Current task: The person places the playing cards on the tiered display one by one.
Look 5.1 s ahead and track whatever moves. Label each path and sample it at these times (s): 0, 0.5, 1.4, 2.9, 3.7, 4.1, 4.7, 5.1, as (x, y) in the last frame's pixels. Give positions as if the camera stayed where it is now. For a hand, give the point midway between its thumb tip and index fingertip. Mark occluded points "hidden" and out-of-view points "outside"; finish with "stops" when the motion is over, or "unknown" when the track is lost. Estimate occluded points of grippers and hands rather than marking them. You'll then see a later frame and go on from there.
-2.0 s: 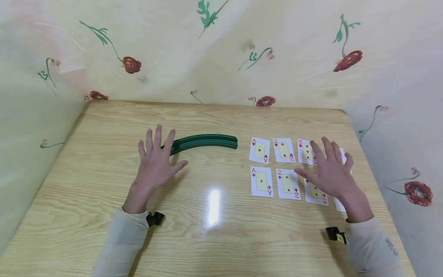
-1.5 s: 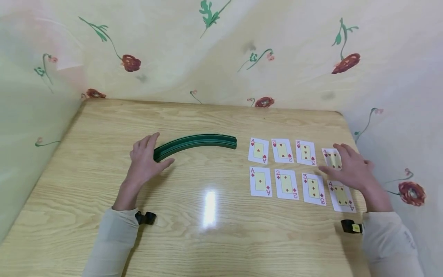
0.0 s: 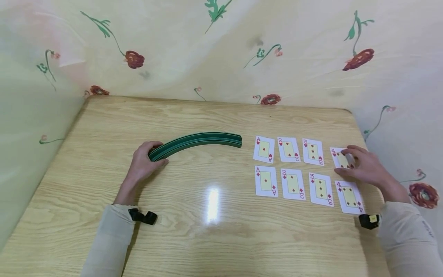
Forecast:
four of hearts playing card: (343, 158) (343, 158) (342, 158) (352, 156) (329, 139) (315, 136) (292, 131) (278, 130)
left hand: (171, 152) (168, 154) (163, 159) stops
right hand: (345, 162) (346, 163) (345, 161) (365, 152) (342, 137) (329, 132) (305, 128) (289, 126)

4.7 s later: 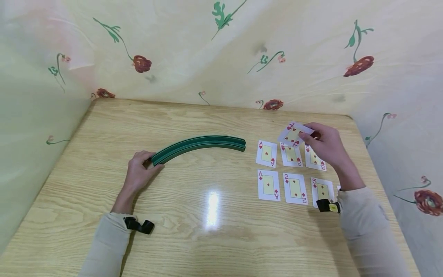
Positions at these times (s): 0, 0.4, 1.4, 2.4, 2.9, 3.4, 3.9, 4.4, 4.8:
four of hearts playing card: (295, 135) (281, 133) (254, 131) (231, 130) (214, 131) (199, 134) (186, 137) (173, 140) (169, 141)
right hand: (308, 131) (292, 130) (264, 128) (241, 127) (224, 127) (208, 130) (195, 133) (182, 136) (178, 137)

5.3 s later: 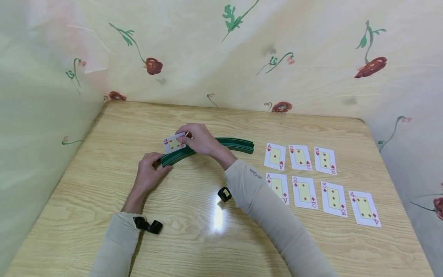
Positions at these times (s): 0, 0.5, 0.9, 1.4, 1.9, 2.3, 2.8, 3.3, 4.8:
right hand: (183, 138) (182, 138) (180, 140) (184, 135) (209, 131) (230, 133) (260, 136) (294, 139) (367, 183)

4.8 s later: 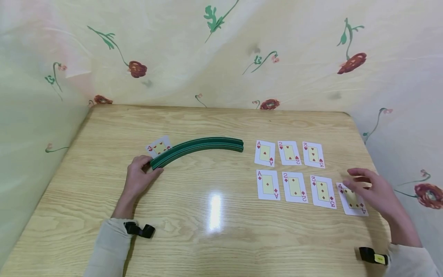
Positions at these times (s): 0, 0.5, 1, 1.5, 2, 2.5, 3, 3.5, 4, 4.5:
four of diamonds playing card: (352, 199) (352, 199) (353, 198) (353, 198) (356, 197) (360, 197) (363, 197) (361, 188) (348, 174) (332, 162)
right hand: (352, 176) (355, 190) (354, 203) (353, 203) (358, 194) (365, 197) (376, 188) (379, 180) (366, 169) (349, 159)

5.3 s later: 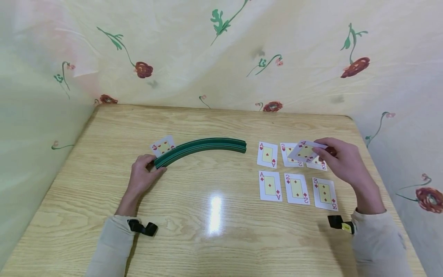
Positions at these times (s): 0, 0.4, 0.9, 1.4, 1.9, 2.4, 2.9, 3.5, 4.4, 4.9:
four of diamonds playing card: (307, 152) (291, 146) (269, 142) (247, 141) (230, 141) (215, 144) (199, 146) (184, 148) (168, 152) (166, 155)
right hand: (321, 147) (305, 142) (280, 138) (259, 136) (241, 138) (225, 138) (210, 140) (193, 143) (178, 146) (177, 150)

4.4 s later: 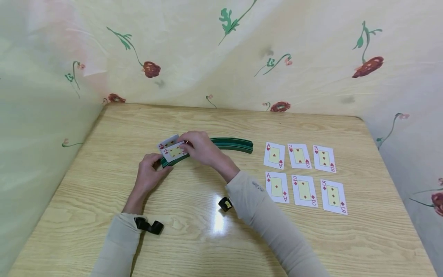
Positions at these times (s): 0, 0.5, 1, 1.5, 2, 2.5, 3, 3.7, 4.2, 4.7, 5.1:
right hand: (185, 146) (184, 150) (186, 146) (201, 140) (229, 134) (259, 135) (294, 133) (321, 141) (327, 150) (327, 160) (325, 163)

